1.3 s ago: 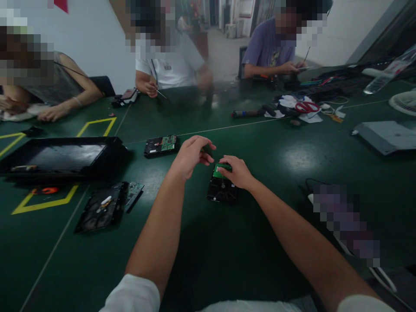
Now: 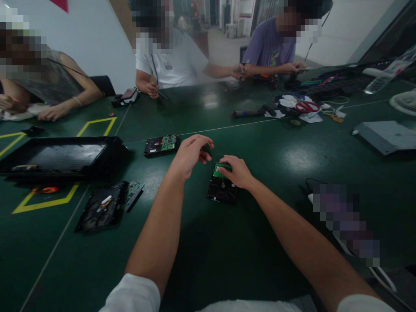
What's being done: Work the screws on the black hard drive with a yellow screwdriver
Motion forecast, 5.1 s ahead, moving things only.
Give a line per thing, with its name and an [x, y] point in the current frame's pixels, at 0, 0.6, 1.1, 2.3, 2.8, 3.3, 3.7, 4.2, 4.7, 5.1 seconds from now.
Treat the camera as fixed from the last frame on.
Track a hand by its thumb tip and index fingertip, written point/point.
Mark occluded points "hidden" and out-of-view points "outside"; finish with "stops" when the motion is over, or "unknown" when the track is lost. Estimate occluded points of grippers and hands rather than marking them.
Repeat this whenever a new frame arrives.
yellow and black screwdriver: [207, 150] [206, 148] [206, 148] [207, 148] [209, 148] [213, 149] [238, 167] [249, 168] stops
left hand: [209, 139]/[212, 143] [207, 137]/[211, 141] [207, 137]/[210, 141] [207, 137]/[212, 140] [210, 134]/[214, 139] [213, 133]/[217, 139] [233, 164]/[239, 163] [198, 187]/[209, 187] [240, 197]/[206, 175] [230, 202]/[205, 180]
right hand: [219, 168]/[219, 163] [219, 168]/[219, 163] [219, 167]/[219, 162] [221, 165]/[220, 162] [224, 160]/[222, 160] [253, 146]/[246, 151] [239, 173]/[240, 156] [247, 171]/[248, 163] [248, 171]/[247, 165] [243, 170]/[246, 163]

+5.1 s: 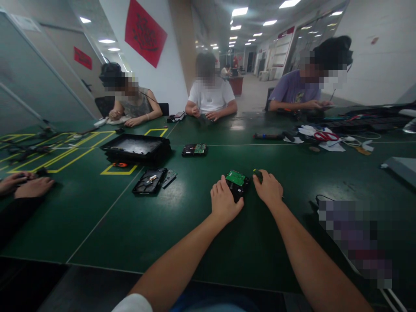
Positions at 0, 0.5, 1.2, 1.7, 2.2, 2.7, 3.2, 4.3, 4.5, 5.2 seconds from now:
yellow and black screwdriver: [258, 174] [257, 175] [256, 176] [256, 176] [256, 177] [256, 178] [255, 176] [250, 185] [251, 183] [265, 177]
black hard drive with green board attached: [235, 185] [195, 214] [149, 218] [116, 221] stops
black hard drive with bare underside: [150, 181] [150, 181] [150, 181] [150, 181] [154, 177] [155, 178] [176, 174] [218, 172] [213, 173] [219, 183]
small green circuit board: [170, 179] [170, 179] [170, 179] [170, 179] [170, 179] [170, 179] [191, 174] [246, 178] [247, 177] [254, 178]
left hand: [240, 196]/[224, 174] [197, 228]/[183, 205] unknown
right hand: [255, 175]/[259, 171] [254, 176]/[257, 176] [252, 176]/[257, 178] [252, 176]/[257, 178] [252, 177]/[257, 179] [252, 176]/[256, 179] [251, 177]/[254, 174] [243, 184]/[247, 181] [246, 183]/[250, 177] [262, 177]/[267, 172]

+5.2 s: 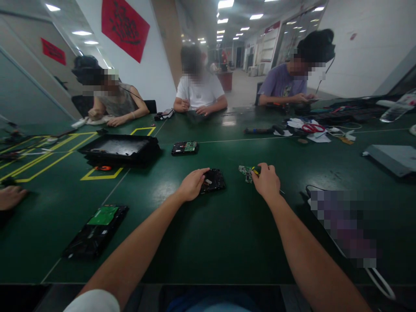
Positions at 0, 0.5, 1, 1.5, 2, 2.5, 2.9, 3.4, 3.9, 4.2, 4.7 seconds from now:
yellow and black screwdriver: [257, 171] [259, 176] [255, 174] [255, 173] [253, 170] [245, 174] [245, 173] [236, 178] [232, 180] [231, 181] [230, 182]
black hard drive with bare underside: [211, 180] [218, 171] [219, 170] [211, 178] [208, 177] stops
small green circuit board: [246, 172] [246, 171] [247, 169] [245, 169] [244, 161] [232, 164] [234, 162] [221, 170] [220, 174] [219, 173] [216, 173]
left hand: [205, 176]/[210, 168] [213, 166]/[219, 160] [211, 165]/[211, 159] [190, 168]/[193, 166] [227, 191]/[221, 203] [220, 190]/[224, 189] [222, 192]/[221, 206] [224, 197]/[227, 195] [223, 198]/[225, 190] [220, 195]/[221, 183] [218, 192]/[220, 183]
right hand: [253, 171]/[258, 165] [250, 170]/[255, 166] [249, 173]/[255, 172] [250, 173]/[254, 169] [250, 170]/[251, 165] [240, 171]/[241, 165] [240, 172]/[243, 156] [229, 177]/[226, 169] [226, 179]/[226, 172] [223, 180]/[224, 173] [223, 183]/[222, 174]

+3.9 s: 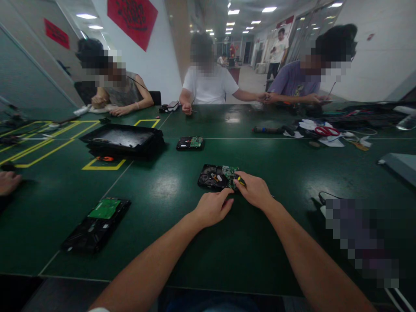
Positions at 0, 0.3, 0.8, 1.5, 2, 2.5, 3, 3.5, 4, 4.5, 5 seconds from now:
yellow and black screwdriver: [242, 181] [240, 182] [239, 184] [239, 185] [242, 188] stops
left hand: [232, 200]/[234, 192] [229, 196]/[230, 183] [227, 193]/[228, 184] [225, 193]/[226, 182] [225, 193]/[226, 184] [223, 191]/[223, 183] [224, 191]/[224, 185] [224, 192]/[226, 184] [224, 192]/[227, 186] [225, 193]/[225, 179] [227, 194]/[228, 181]
right hand: [236, 180]/[235, 172] [233, 181]/[233, 173] [232, 184]/[231, 174] [233, 188]/[232, 174] stops

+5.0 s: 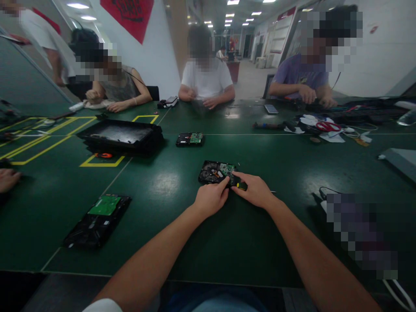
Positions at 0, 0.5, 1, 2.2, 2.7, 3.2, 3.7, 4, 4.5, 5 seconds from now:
yellow and black screwdriver: [241, 185] [242, 184] [241, 184] [242, 184] [246, 180] [261, 172] [279, 172] [267, 178] [269, 179] [270, 180]
black hard drive with bare underside: [216, 173] [217, 174] [217, 174] [217, 173] [217, 174] [217, 169] [219, 168] [218, 168] [219, 164] [231, 165]
small green circuit board: [227, 172] [227, 172] [227, 172] [228, 170] [230, 169] [245, 169] [256, 159] [250, 161] [254, 157] [258, 156]
left hand: [227, 190]/[229, 177] [227, 189]/[229, 178] [226, 189]/[226, 176] [226, 189]/[230, 177] [225, 186]/[226, 174] [226, 186]/[223, 170] [226, 184]/[224, 175] [224, 183]/[219, 176] [215, 178]/[215, 171] [219, 175]/[223, 168]
right hand: [234, 187]/[231, 172] [233, 187]/[232, 172] [234, 186]/[233, 170] [236, 186]/[231, 176] [239, 180]/[235, 173] [253, 167]/[252, 164] [269, 158]/[272, 157] [259, 165]/[263, 164] [264, 165]/[265, 163] [267, 163]/[270, 163]

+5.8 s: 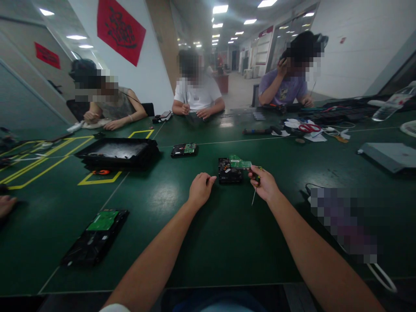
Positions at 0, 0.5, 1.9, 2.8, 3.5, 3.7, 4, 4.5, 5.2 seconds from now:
small green circuit board: [240, 164] [229, 174] stops
left hand: [214, 177]/[211, 181] [219, 183]/[219, 178] [217, 181]/[219, 178] [220, 183]/[223, 177] stops
right hand: [250, 167]/[254, 167] [241, 173]/[244, 171] [240, 173]/[242, 172] stops

